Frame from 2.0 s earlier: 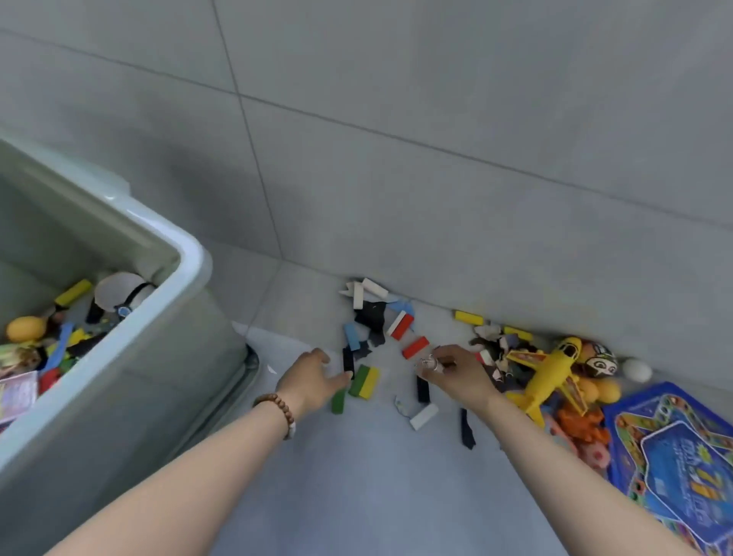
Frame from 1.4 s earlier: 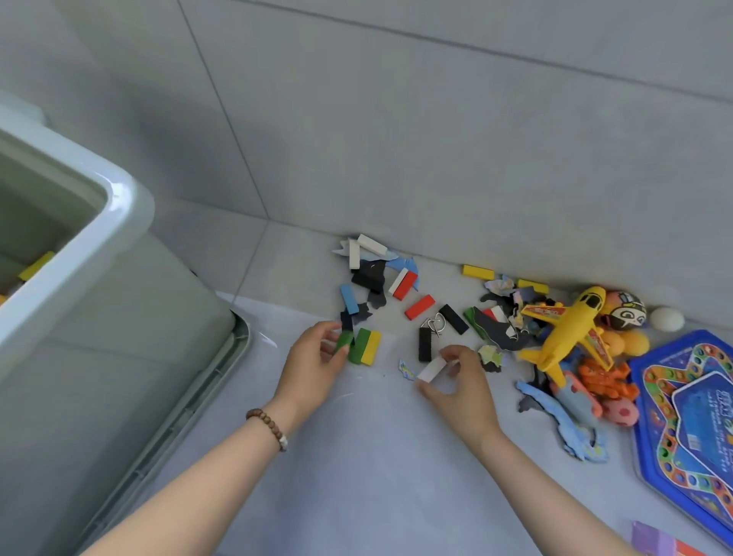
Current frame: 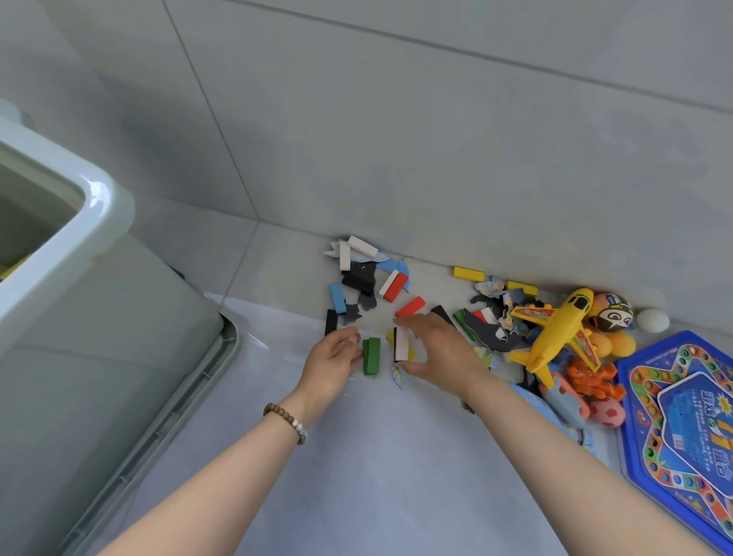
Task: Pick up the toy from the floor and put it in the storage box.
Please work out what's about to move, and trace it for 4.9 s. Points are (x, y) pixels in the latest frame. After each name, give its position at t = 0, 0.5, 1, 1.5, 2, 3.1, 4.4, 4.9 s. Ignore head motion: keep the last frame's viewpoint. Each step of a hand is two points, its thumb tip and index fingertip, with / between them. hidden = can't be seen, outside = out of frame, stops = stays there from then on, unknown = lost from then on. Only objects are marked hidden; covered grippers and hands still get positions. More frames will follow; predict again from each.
green blocks: (371, 355) (371, 355) (371, 355) (366, 344) (282, 345) (271, 349) (327, 334) (322, 321)
yellow block: (391, 337) (392, 344) (331, 351) (293, 362) hidden (252, 324) hidden (304, 296)
white block: (402, 343) (405, 340) (351, 339) (318, 362) (292, 336) (286, 335) hidden hidden
black block: (395, 344) (398, 342) (339, 343) (302, 364) hidden hidden hidden hidden
blue block: (338, 298) (338, 298) (338, 298) (338, 298) (335, 294) (274, 332) (341, 320) (330, 311)
black block: (331, 321) (331, 321) (331, 321) (331, 321) (331, 321) (332, 318) (326, 310) (315, 286)
red block: (410, 307) (410, 307) (410, 307) (410, 307) (410, 307) (410, 307) (376, 290) (339, 305)
left hand: (352, 340)/(360, 331) (350, 334)/(357, 325) (326, 312)/(351, 311) (296, 324)/(325, 334) (274, 305)/(297, 310) (289, 317)/(288, 310) (332, 283)/(351, 299) (334, 283)/(340, 289)
right hand: (398, 359)/(395, 315) (405, 350)/(409, 327) (371, 333)/(384, 318) (351, 355)/(359, 325) (337, 302)/(356, 299) (328, 321)/(345, 322) (362, 301)/(381, 269) (379, 274)/(408, 268)

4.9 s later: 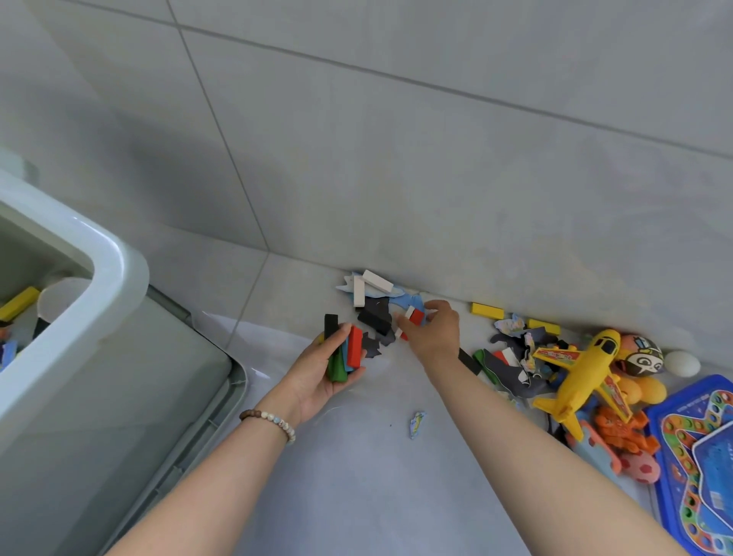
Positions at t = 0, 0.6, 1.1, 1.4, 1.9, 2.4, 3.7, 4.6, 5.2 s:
green blocks: (337, 366) (322, 368) (317, 369) (309, 363) (306, 360) (293, 353) (19, 266) hidden hidden
yellow block: (320, 340) (310, 342) (302, 343) (297, 340) (290, 335) hidden hidden hidden hidden
blue block: (346, 354) (331, 357) (327, 359) (319, 355) (316, 350) (301, 342) (157, 233) hidden hidden
black block: (331, 328) (317, 330) (314, 330) (304, 324) (302, 321) (286, 315) (18, 83) hidden hidden
red block: (355, 347) (341, 349) (336, 350) (327, 345) (325, 342) (310, 334) (162, 191) hidden hidden
red and white blocks: (411, 321) (419, 333) (398, 322) (402, 350) hidden hidden (577, 196) hidden hidden
black block: (374, 322) (374, 322) (372, 320) (379, 311) (395, 284) (382, 292) outside hidden hidden
white blocks and pale puzzle piece: (366, 285) (366, 285) (366, 285) (366, 285) (365, 285) (365, 284) outside outside hidden
left hand: (351, 325)/(356, 329) (335, 329)/(341, 332) (331, 329)/(336, 332) (323, 324)/(330, 327) (319, 322)/(327, 324) (304, 315)/(313, 317) (125, 113)/(192, 142) outside (268, 204)/(232, 152)
right hand: (396, 312)/(425, 303) (413, 310)/(403, 306) (370, 325)/(381, 317) (382, 308)/(373, 318) (364, 281)/(380, 279) (366, 288)/(382, 284) (378, 52)/(485, 70) outside (457, 294)/(463, 240)

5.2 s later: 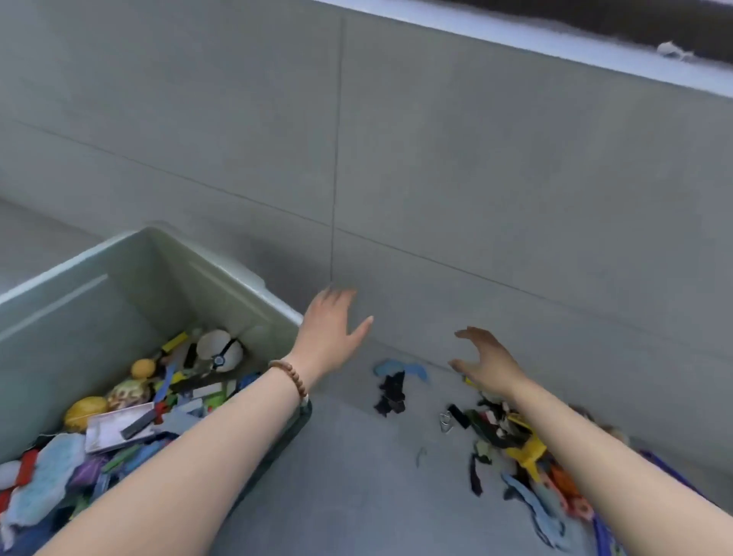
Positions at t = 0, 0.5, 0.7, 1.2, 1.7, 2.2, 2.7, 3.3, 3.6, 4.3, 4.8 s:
large black puzzle piece: (394, 389) (394, 389) (394, 389) (417, 387) (429, 393) (395, 409) (378, 429) (398, 413) (394, 420) (402, 417) (380, 397)
small black puzzle piece: (384, 406) (384, 406) (383, 409) (395, 416) (390, 414) (383, 432) (375, 453) (397, 441) (391, 448) (402, 444) hidden
small colourful puzzle piece: (421, 456) (421, 456) (421, 456) (421, 456) (421, 456) (421, 456) (425, 456) (396, 429) (391, 435) (400, 433) hidden
metal ring puzzle: (446, 421) (446, 421) (446, 421) (446, 421) (446, 421) (446, 421) (446, 421) (445, 419) (448, 424) (418, 407) (376, 399)
left hand: (370, 313)/(352, 286) (382, 386)/(374, 382) (380, 390)/(381, 389) (393, 415)/(389, 399) (395, 417)/(393, 403) (392, 394)/(400, 394) (380, 427)/(387, 426) (399, 412)/(406, 416) (393, 411)/(402, 424) (392, 404)/(412, 423) (371, 383)/(385, 388)
right hand: (449, 362)/(454, 333) (413, 396)/(416, 399) (403, 397)/(403, 401) (417, 394)/(417, 393) (431, 402)/(429, 397) (430, 422)/(431, 418) (418, 463)/(426, 450) (446, 420)/(451, 417) (436, 420)/(442, 420) (423, 404)/(423, 408) (418, 373)/(426, 371)

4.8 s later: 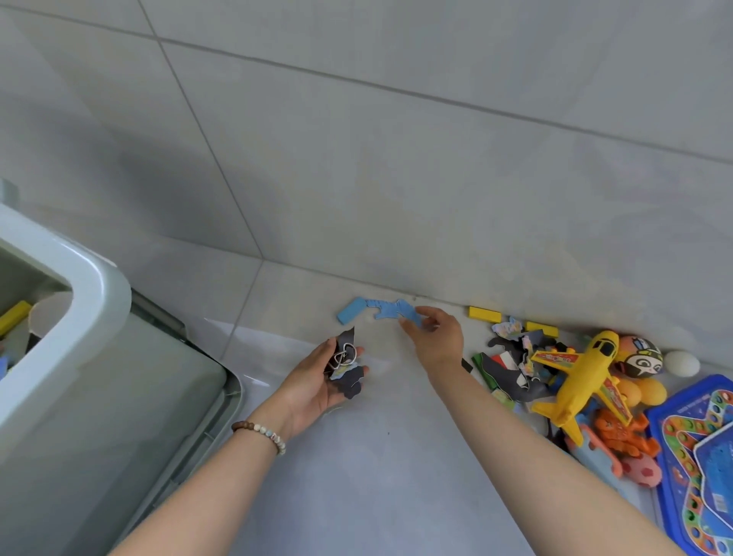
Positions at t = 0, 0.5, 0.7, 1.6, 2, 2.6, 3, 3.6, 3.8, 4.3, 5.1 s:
large black puzzle piece: (345, 361) (330, 363) (330, 361) (296, 373) (370, 372) (413, 401) (426, 421) (447, 464) (474, 475) (485, 480) (467, 479)
metal ring puzzle: (342, 360) (328, 362) (329, 360) hidden hidden hidden hidden hidden hidden hidden hidden
small blue puzzle piece: (396, 310) (384, 312) (350, 322) (291, 356) (365, 352) (405, 383) (428, 397) (454, 438) (481, 448) (493, 454) (475, 456)
blue block: (350, 310) (350, 310) (350, 310) (337, 325) (356, 353) (396, 381) hidden hidden hidden hidden hidden
black block: (466, 366) (466, 366) (466, 366) (466, 366) (449, 365) (419, 364) (427, 405) (449, 445) (477, 456) (489, 462) (471, 463)
thin black puzzle piece: (496, 458) (496, 458) (496, 458) (496, 458) (496, 458) (496, 458) (500, 451) (572, 474) (609, 504) (595, 494) (604, 501)
long blue puzzle piece: (582, 478) (582, 478) (582, 478) (582, 478) (582, 478) (582, 478) (582, 478) (582, 478) (582, 478) (562, 472) (559, 468)
left hand: (333, 340)/(355, 344) (317, 338)/(346, 348) (304, 324)/(345, 340) (288, 343)/(311, 349) (356, 328)/(391, 351) (400, 342)/(430, 370) (431, 375)/(440, 385) (459, 414)/(467, 419) (487, 424)/(495, 430) (499, 430)/(506, 448) (479, 432)/(489, 452)
right hand: (402, 315)/(414, 308) (396, 327)/(408, 323) (362, 341)/(377, 336) (341, 316)/(351, 309) (408, 323)/(412, 318) (418, 370)/(427, 365) (495, 443)/(506, 438) (562, 475)/(569, 475) (609, 505)/(618, 508) (565, 491)/(583, 497) (565, 491)/(595, 513)

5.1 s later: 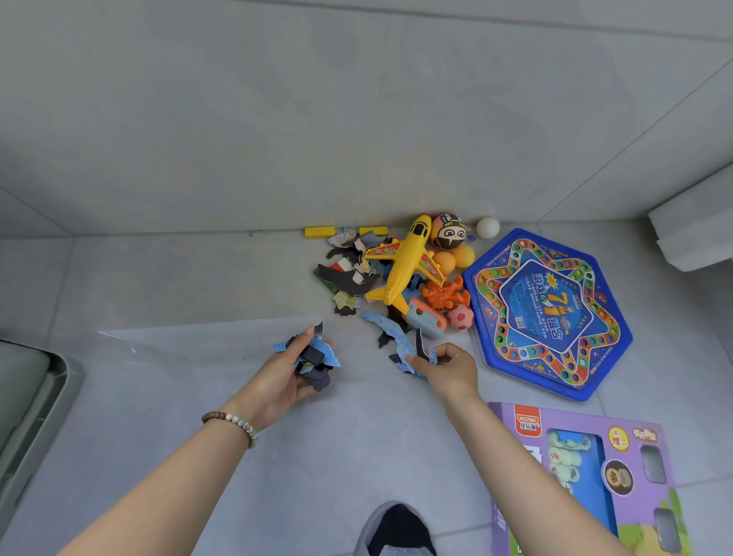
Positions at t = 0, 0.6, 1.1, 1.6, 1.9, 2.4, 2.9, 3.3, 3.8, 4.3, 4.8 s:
yellow toy airplane: (405, 260) (405, 260) (405, 260) (405, 260) (405, 260) (405, 260) (407, 260) (406, 260) (396, 254) (378, 257) (380, 258)
pink spotted ball: (460, 318) (460, 318) (460, 318) (460, 318) (460, 318) (460, 318) (459, 318) (458, 319) (489, 286) (462, 266) (443, 272)
orange ball: (443, 263) (443, 263) (443, 263) (443, 263) (443, 263) (443, 263) (443, 263) (443, 263) (443, 263) (443, 263) (415, 245)
large black puzzle piece: (314, 370) (214, 302) hidden hidden hidden hidden hidden hidden hidden hidden hidden
small blue puzzle piece: (318, 350) (220, 272) hidden hidden hidden hidden hidden hidden hidden hidden hidden
black block: (312, 355) (209, 278) hidden hidden hidden hidden hidden hidden hidden hidden hidden
thin black puzzle piece: (420, 346) (362, 264) hidden hidden hidden hidden hidden hidden hidden hidden hidden
long blue puzzle piece: (396, 337) (330, 248) hidden outside hidden hidden hidden hidden hidden hidden hidden
left hand: (314, 328)/(333, 344) (210, 235)/(243, 273) unknown
right hand: (405, 353)/(426, 361) (339, 278)/(365, 276) unknown

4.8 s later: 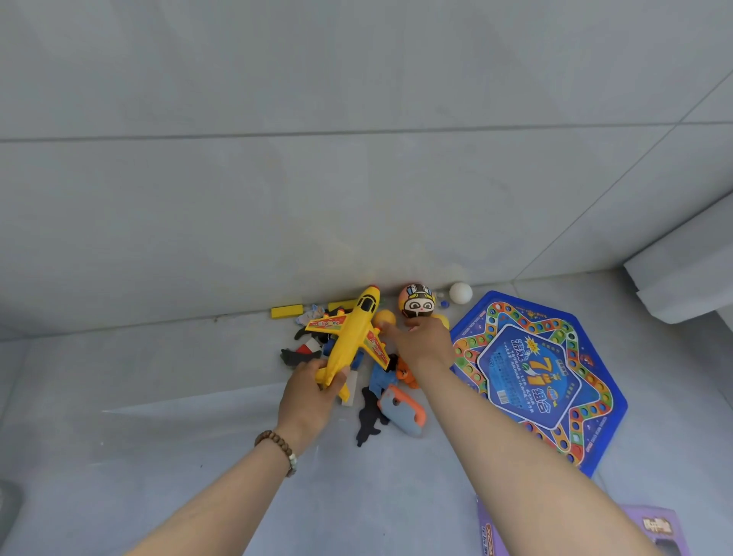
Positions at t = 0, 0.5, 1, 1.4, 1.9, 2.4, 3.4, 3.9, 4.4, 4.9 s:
yellow toy airplane: (350, 335) (352, 332) (303, 340) (238, 324) hidden hidden hidden hidden hidden hidden
pink spotted ball: (416, 346) (397, 354) (381, 336) (364, 317) hidden hidden hidden hidden hidden hidden
orange ball: (385, 320) (379, 333) (376, 349) (349, 288) hidden hidden hidden hidden hidden hidden
blue toy with orange handle: (403, 410) (403, 410) (403, 410) (403, 410) (403, 410) (403, 410) (403, 410) (395, 423) (386, 421) (317, 405)
left hand: (345, 362)/(337, 367) (342, 363)/(338, 372) (295, 375)/(292, 385) (224, 370)/(220, 393) unknown
right hand: (385, 317)/(403, 325) (381, 299)/(388, 326) (363, 339)/(376, 331) (343, 271)/(347, 278) unknown

